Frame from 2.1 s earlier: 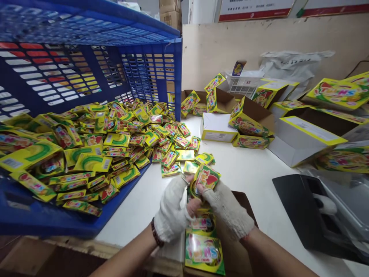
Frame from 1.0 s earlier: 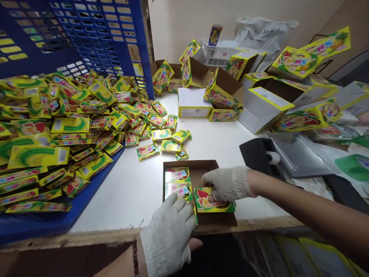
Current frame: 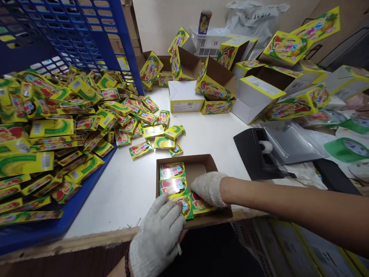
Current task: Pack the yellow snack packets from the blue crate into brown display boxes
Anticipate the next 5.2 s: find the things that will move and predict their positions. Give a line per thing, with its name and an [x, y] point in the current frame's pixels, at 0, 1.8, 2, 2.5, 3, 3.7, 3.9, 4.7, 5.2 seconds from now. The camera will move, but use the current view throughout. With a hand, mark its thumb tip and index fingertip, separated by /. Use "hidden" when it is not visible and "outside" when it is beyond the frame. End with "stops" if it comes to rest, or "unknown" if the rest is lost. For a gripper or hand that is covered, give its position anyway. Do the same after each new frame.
yellow snack packet: [141, 149] [196, 185] [201, 183] stops
yellow snack packet: [164, 143] [167, 142] [154, 141] [195, 165] [197, 169] [197, 168] [199, 168] stops
left hand: [183, 222]/[185, 222] [160, 148]/[165, 141] [150, 144]/[152, 146] [180, 173]/[182, 173] [196, 186]/[197, 179] [215, 197]/[210, 174] [218, 204]/[211, 176] [202, 172]/[204, 162] [198, 168]/[201, 165]
right hand: [212, 209]/[200, 198] [203, 188]/[197, 183] [191, 173]/[192, 173] [203, 163]/[199, 160] [197, 159]/[194, 158] [201, 155]/[202, 160] [200, 155]/[201, 159] stops

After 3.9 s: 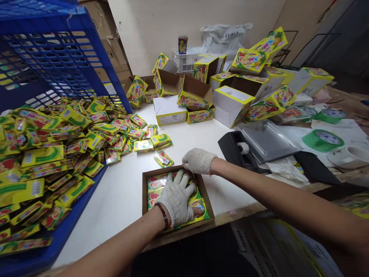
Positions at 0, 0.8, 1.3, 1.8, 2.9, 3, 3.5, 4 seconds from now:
left hand: [203, 211]/[197, 183] [188, 181]/[189, 171] [183, 178]/[187, 174] [174, 176]/[182, 173] [178, 175]/[182, 174] [180, 176]/[182, 174] [184, 184]/[192, 175] [187, 187]/[194, 176]

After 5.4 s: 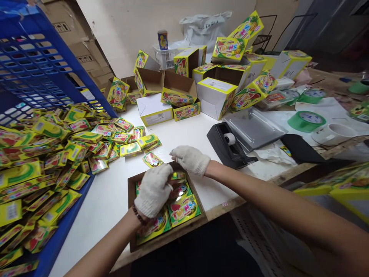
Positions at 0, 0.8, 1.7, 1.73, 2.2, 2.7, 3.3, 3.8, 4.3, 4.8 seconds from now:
yellow snack packet: [176, 178] [179, 152] [166, 178] [167, 178] [166, 180] [166, 178] [167, 178] [165, 181] [148, 200] [163, 187]
left hand: [168, 177]/[171, 174] [186, 195]/[183, 188] [189, 204]/[191, 193] [189, 204]/[191, 193] [192, 208]/[194, 197] [193, 203]/[194, 186] [191, 209]/[192, 191] [189, 209]/[189, 201] [151, 236]/[160, 225] [154, 217]/[163, 205]
right hand: [173, 158]/[171, 157] [188, 145]/[184, 144] [176, 173]/[176, 174] [176, 174]/[176, 174] [174, 176]/[173, 176] [173, 179]/[169, 176] [176, 179]/[171, 177] [169, 178]/[167, 177] [149, 197]/[148, 193] [183, 210]/[181, 205]

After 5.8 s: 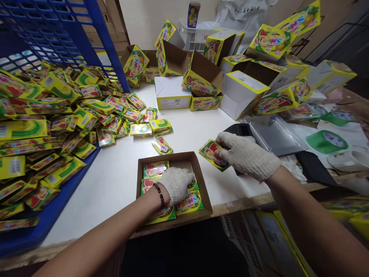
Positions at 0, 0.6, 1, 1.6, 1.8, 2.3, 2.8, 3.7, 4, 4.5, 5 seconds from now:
yellow snack packet: [215, 155] [177, 164] [176, 169] [180, 168] [184, 167] [183, 169] [183, 166] [180, 168] stops
yellow snack packet: [162, 146] [162, 146] [162, 146] [162, 146] [162, 146] [162, 146] [162, 146] [156, 146] [170, 134] [185, 207] hidden
left hand: [186, 187]/[189, 184] [193, 196]/[197, 182] unknown
right hand: [216, 150]/[215, 148] [182, 165]/[180, 163] [183, 170]/[180, 168] [187, 154]/[182, 154] [190, 153]/[187, 156] [188, 155]/[187, 159] [188, 153]/[188, 159] [161, 154]/[159, 145] [174, 147]/[175, 135] [201, 205]/[194, 195] unknown

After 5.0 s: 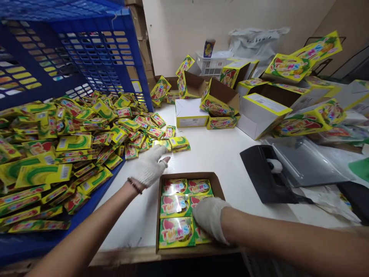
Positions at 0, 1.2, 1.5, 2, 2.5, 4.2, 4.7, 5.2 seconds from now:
yellow snack packet: [162, 145] [200, 202] [202, 204] [202, 204] [202, 204] [202, 204] [202, 204] hidden
yellow snack packet: [179, 142] [166, 145] [165, 145] [189, 160] [197, 188] [200, 186] stops
yellow snack packet: [182, 148] [182, 148] [182, 148] [182, 148] [182, 148] [190, 147] [212, 226] [211, 228]
yellow snack packet: hidden hidden hidden [164, 147] [164, 147] [155, 155] [162, 190] [184, 187]
left hand: [169, 158]/[169, 154] [162, 155]/[163, 147] [162, 151]/[161, 144] [186, 166]/[194, 163] [182, 214]/[181, 212] [157, 159]/[155, 155] [161, 203]/[156, 178] [181, 202]/[178, 176]

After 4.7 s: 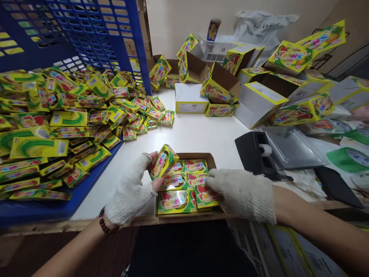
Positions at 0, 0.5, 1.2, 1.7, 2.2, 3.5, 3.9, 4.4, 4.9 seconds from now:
yellow snack packet: [163, 163] [183, 162] [201, 179] [196, 184] [197, 181] [197, 181] [197, 181] [197, 181] hidden
yellow snack packet: hidden hidden hidden [160, 117] hidden [192, 165] [196, 163] stops
yellow snack packet: hidden hidden hidden hidden [155, 113] [156, 114] [175, 116] [179, 163] [180, 161]
left hand: [162, 175]/[157, 153] [179, 175]/[177, 153] [191, 184]/[198, 181] [162, 123]/[164, 116] unknown

